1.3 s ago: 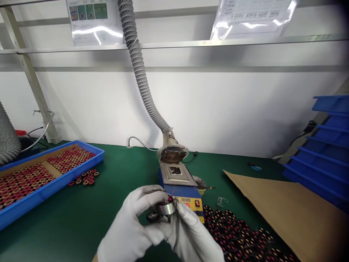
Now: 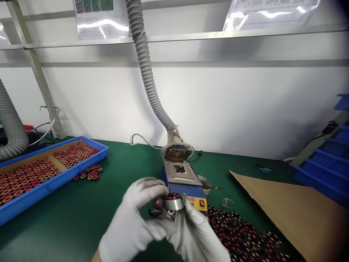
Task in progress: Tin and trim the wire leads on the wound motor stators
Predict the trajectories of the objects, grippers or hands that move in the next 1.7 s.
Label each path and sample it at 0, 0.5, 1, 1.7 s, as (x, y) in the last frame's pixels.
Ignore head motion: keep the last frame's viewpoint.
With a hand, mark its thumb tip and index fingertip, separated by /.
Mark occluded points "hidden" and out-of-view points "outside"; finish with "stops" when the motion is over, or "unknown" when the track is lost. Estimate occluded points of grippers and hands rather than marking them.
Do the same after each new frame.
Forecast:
round wound motor stator: (173, 202) (169, 207) (171, 209) (162, 213)
left hand: (160, 209)/(163, 190) (146, 195)/(150, 188) (144, 196)/(147, 190) (165, 197)/(168, 189)
right hand: (184, 197)/(168, 195) (178, 203)/(166, 196) (182, 211)/(169, 198) (163, 218)/(163, 218)

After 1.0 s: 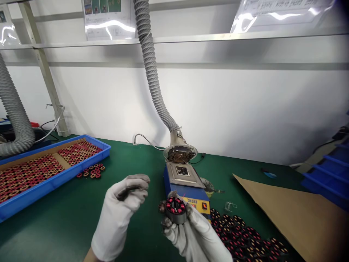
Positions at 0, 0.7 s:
round wound motor stator: (176, 210) (167, 213)
left hand: (148, 195)/(152, 190) (170, 197)/(173, 189)
right hand: (188, 211)/(174, 198) (167, 219)/(168, 218)

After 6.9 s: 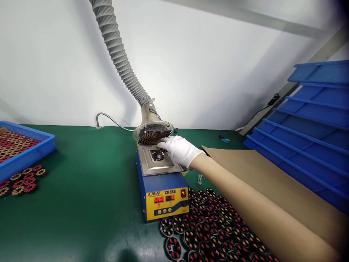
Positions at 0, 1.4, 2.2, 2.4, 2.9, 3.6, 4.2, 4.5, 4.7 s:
round wound motor stator: (173, 248) (173, 248) (173, 248) (173, 248) (173, 248) (150, 203) (151, 221) (159, 230) (155, 228)

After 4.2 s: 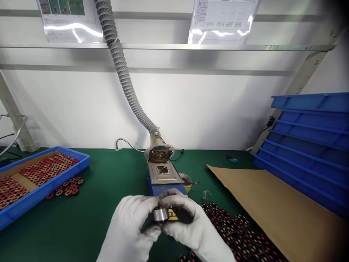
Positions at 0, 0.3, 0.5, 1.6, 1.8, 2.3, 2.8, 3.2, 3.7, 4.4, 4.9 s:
round wound motor stator: (160, 214) (165, 218) (162, 216) (156, 213) (155, 213) (151, 213) (151, 210) (159, 204) (154, 217) (159, 214) (160, 208)
left hand: (150, 217)/(160, 202) (156, 221)/(162, 207) (158, 219)/(161, 206) (159, 228)/(157, 202) (159, 239)/(157, 203) (136, 193)/(140, 195) (140, 204)/(142, 195) (130, 200)/(132, 190) (138, 204)/(141, 205) (132, 202)/(133, 193) (141, 205)/(142, 188)
right hand: (158, 227)/(160, 205) (169, 204)/(170, 209) (163, 221)/(163, 198) (162, 208)/(154, 202) (162, 207)/(154, 203) (157, 210)/(150, 199) (157, 209)/(151, 200) (166, 202)/(154, 200) (162, 209)/(150, 205) (166, 214)/(156, 200) (154, 216)/(165, 203)

